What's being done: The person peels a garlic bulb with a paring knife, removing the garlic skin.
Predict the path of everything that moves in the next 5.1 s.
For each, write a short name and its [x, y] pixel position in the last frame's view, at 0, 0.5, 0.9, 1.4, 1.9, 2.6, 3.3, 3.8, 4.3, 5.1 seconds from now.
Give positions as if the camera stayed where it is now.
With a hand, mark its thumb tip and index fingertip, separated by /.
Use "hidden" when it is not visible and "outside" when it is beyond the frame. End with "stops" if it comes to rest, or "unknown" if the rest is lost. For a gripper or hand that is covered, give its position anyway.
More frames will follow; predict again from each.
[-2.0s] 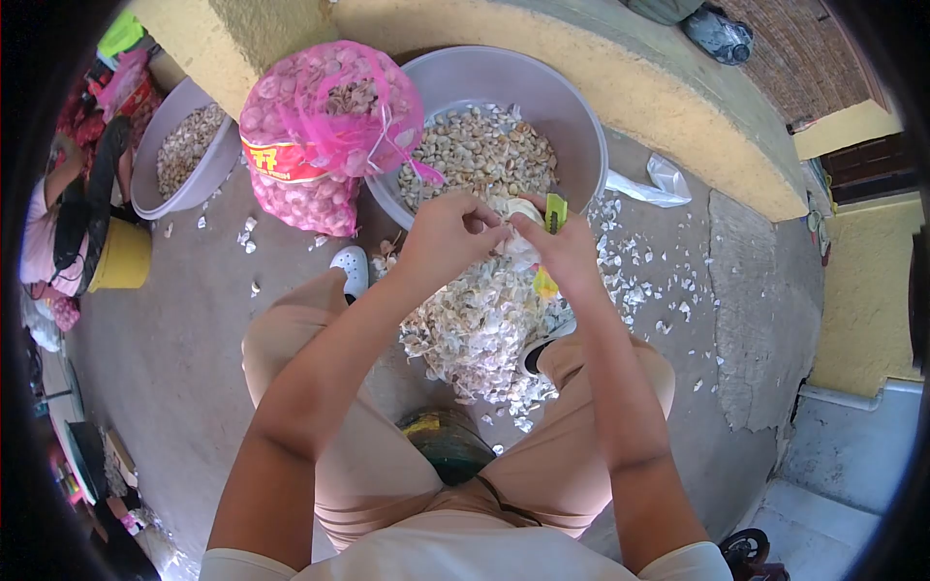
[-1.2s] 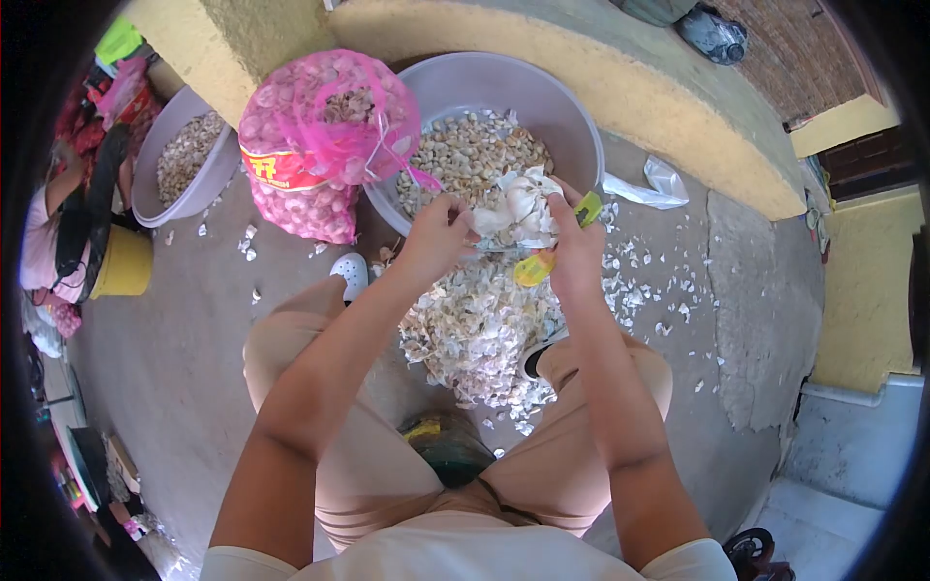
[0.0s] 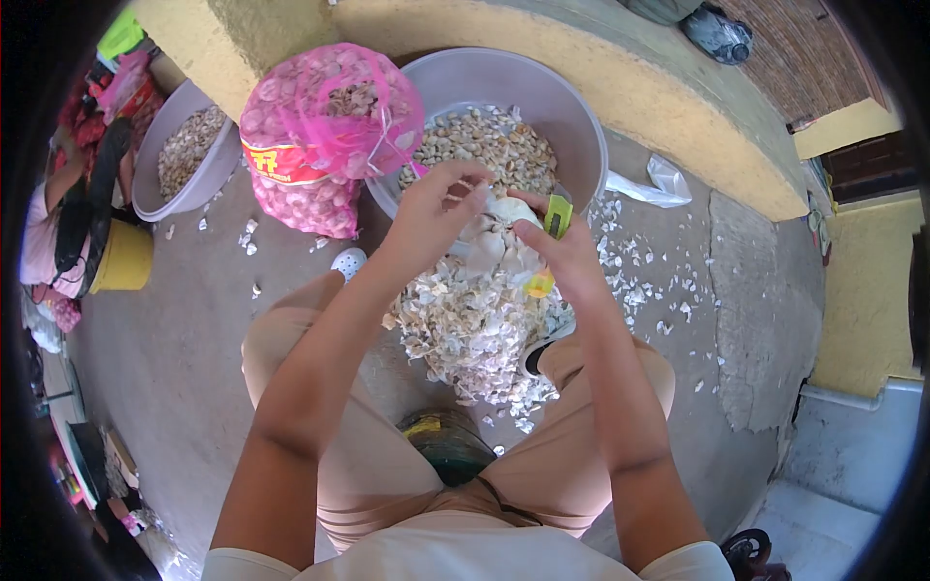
white garlic bulb: [509, 222] [508, 248] [498, 242] [517, 243] [517, 236] [521, 267] [516, 247] [519, 242] [511, 241] [524, 247]
yellow-green knife: [552, 238] [543, 247] [541, 249] [550, 252] [546, 261] [550, 278] [551, 266] stops
left hand: [483, 196]/[484, 184] [484, 248]/[489, 235] [474, 219]/[474, 207] [495, 232]/[509, 209] [489, 231]/[499, 211] [489, 268]/[498, 256] [489, 238]/[485, 228] [494, 211]/[489, 213] [482, 204]/[476, 209] [498, 250]/[518, 229]
right hand: [515, 228]/[511, 199] [504, 245]/[497, 225] [510, 233]/[498, 217] [520, 232]/[516, 216] [506, 247]/[503, 215] [522, 282]/[505, 260] [514, 269]/[499, 231] [518, 267]/[506, 216] [513, 247]/[504, 222] [515, 260]/[511, 229]

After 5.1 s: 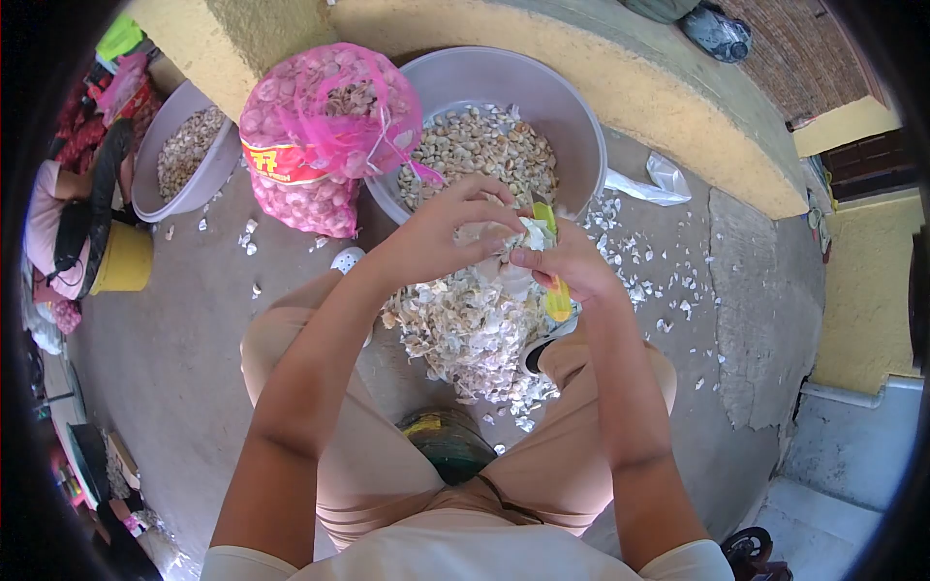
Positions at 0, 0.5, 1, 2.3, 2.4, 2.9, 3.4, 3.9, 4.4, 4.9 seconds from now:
white garlic bulb: [522, 244] [516, 273] [516, 275] [523, 262] [522, 260] [517, 252] [513, 254] [518, 249] [513, 233] [517, 230]
yellow-green knife: [551, 259] [545, 281] [545, 281] [557, 272] [557, 270] [549, 265] [546, 268] [552, 263] [546, 254] [553, 253]
left hand: [496, 247]/[516, 227] [484, 291]/[501, 270] [490, 279]/[497, 268] [494, 264]/[493, 245] [494, 258]/[489, 243] [487, 250]/[486, 233] [486, 257]/[484, 244] [493, 247]/[490, 236] [490, 222]/[486, 211] [499, 219]/[493, 208]
right hand: [513, 257]/[509, 226] [506, 292]/[496, 274] [502, 283]/[497, 276] [522, 252]/[513, 253] [520, 249]/[512, 251] [512, 241]/[513, 243] [504, 251]/[503, 249] [513, 241]/[513, 243] [514, 227]/[512, 225] [525, 222]/[519, 223]

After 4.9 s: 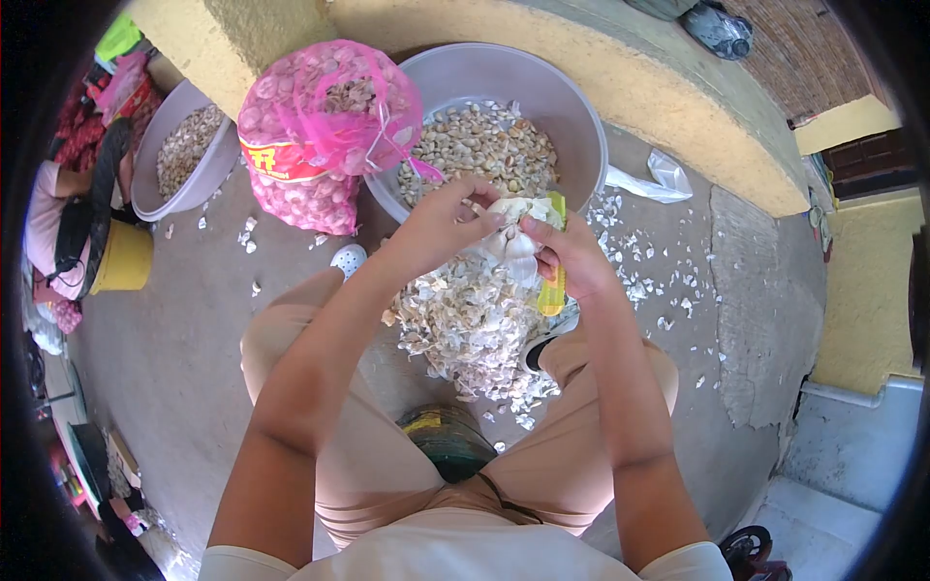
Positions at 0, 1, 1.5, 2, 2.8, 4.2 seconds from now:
white garlic bulb: [517, 228] [518, 232] [504, 219] [503, 226] [495, 213] [455, 200]
yellow-green knife: [554, 251] [551, 252] [543, 239] [541, 228] [550, 242] [512, 229]
left hand: [498, 216]/[493, 205] [492, 220]/[486, 229] [524, 246]/[498, 203] [516, 223]/[509, 210] [470, 184]/[492, 194] [426, 166]/[456, 176]
right hand: [525, 220]/[519, 220] [520, 218]/[514, 221] [517, 207]/[511, 221] [518, 211]/[527, 212] [508, 218]/[515, 217] [489, 228]/[500, 226]

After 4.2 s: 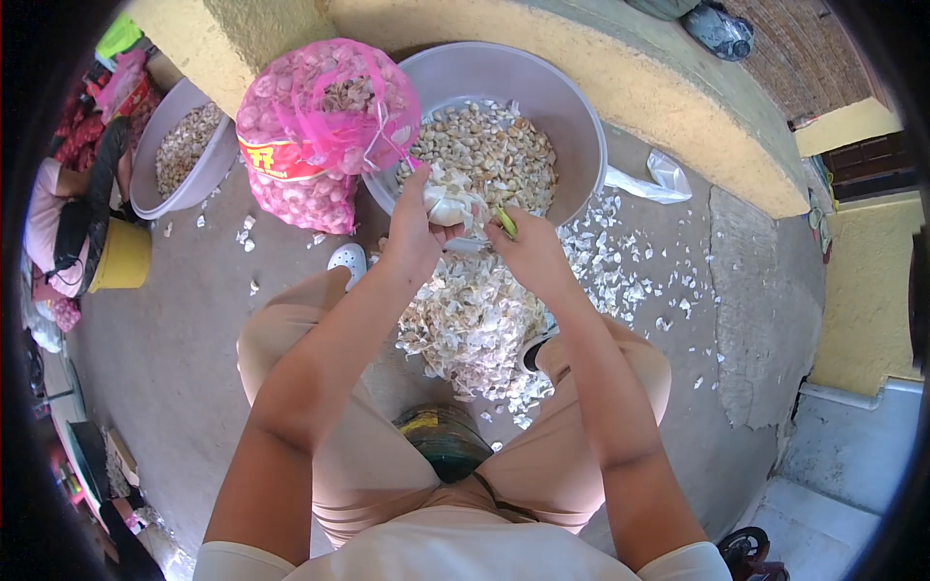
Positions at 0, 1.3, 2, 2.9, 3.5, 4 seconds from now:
white garlic bulb: [452, 200] [480, 237] [481, 224] [468, 209] [486, 198] [485, 202]
yellow-green knife: [510, 229] [521, 241] [527, 237] [499, 236] [523, 239] [522, 243]
left hand: [423, 166]/[453, 176] [477, 199]/[478, 207] [469, 184]/[482, 198] [465, 186]/[465, 176] [481, 188]/[479, 182] [479, 185]/[482, 192]
right hand: [487, 228]/[497, 227] [482, 222]/[493, 212] [504, 203]/[501, 188] [456, 247]/[490, 199] [499, 196]/[494, 208] [499, 193]/[498, 216]

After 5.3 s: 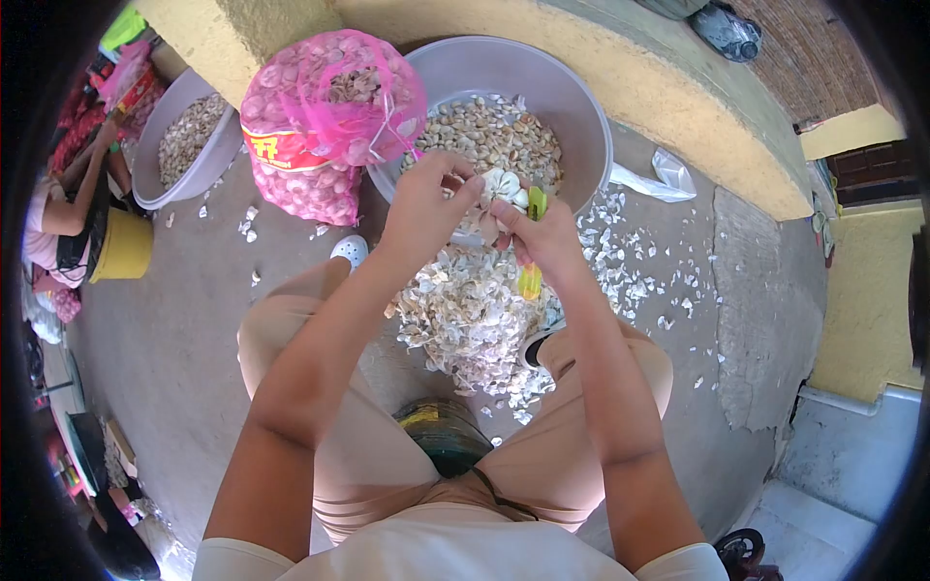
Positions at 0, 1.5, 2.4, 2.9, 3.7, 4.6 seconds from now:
white garlic bulb: [500, 195] [506, 186] [510, 192] [511, 225] [514, 269] [520, 248]
yellow-green knife: [533, 238] [537, 240] [536, 244] [542, 263] [558, 287] [562, 282]
left hand: [475, 181]/[469, 172] [495, 205]/[483, 174] [485, 204]/[483, 179] [483, 230]/[489, 215] [479, 261]/[484, 255] [513, 245]/[498, 221]
right hand: [494, 205]/[498, 200] [510, 202]/[511, 189] [502, 213]/[514, 185] [499, 236]/[506, 245] [530, 256]/[522, 267] [532, 256]/[525, 252]

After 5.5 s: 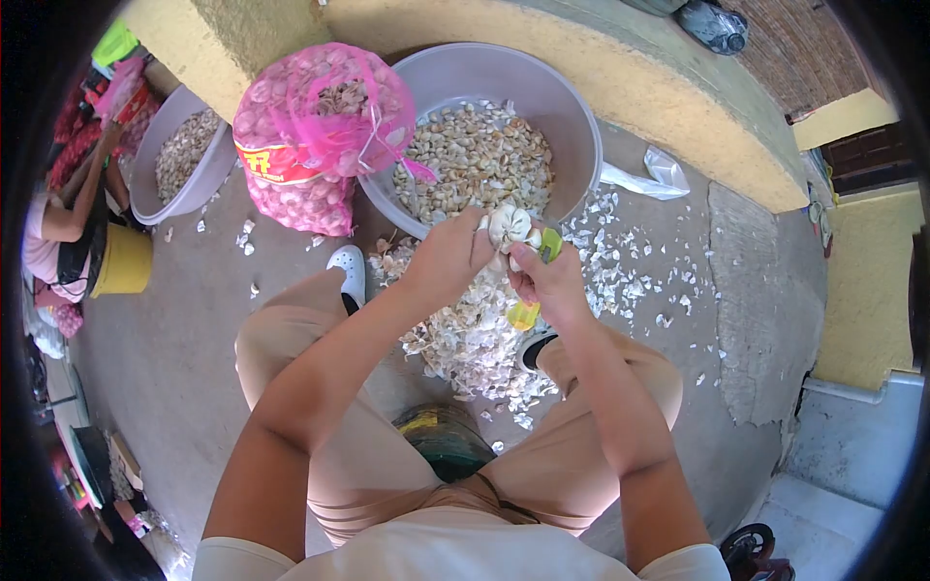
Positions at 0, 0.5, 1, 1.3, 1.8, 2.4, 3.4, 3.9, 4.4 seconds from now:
white garlic bulb: [509, 228] [512, 230] [505, 225] [495, 242] [460, 233] [476, 239] [458, 230] [492, 229] [492, 237]
yellow-green knife: [538, 276] [541, 275] [540, 270] [536, 269] [550, 267] [523, 246] [522, 250] [530, 244] [521, 241]
left hand: [488, 233]/[482, 222] [481, 222]/[497, 222] [495, 217]/[491, 203] [500, 225]/[504, 225] [454, 200]/[477, 206] [497, 245]/[477, 235] [449, 182]/[474, 197] [509, 216]/[484, 221] [493, 210]/[494, 217]
right hand: [511, 245]/[508, 223] [528, 241]/[523, 237] [507, 252]/[514, 242] [508, 247]/[520, 231] [558, 213]/[531, 206] [494, 255]/[516, 231] [504, 202]/[503, 214] [511, 207]/[511, 211] [515, 208]/[502, 212]

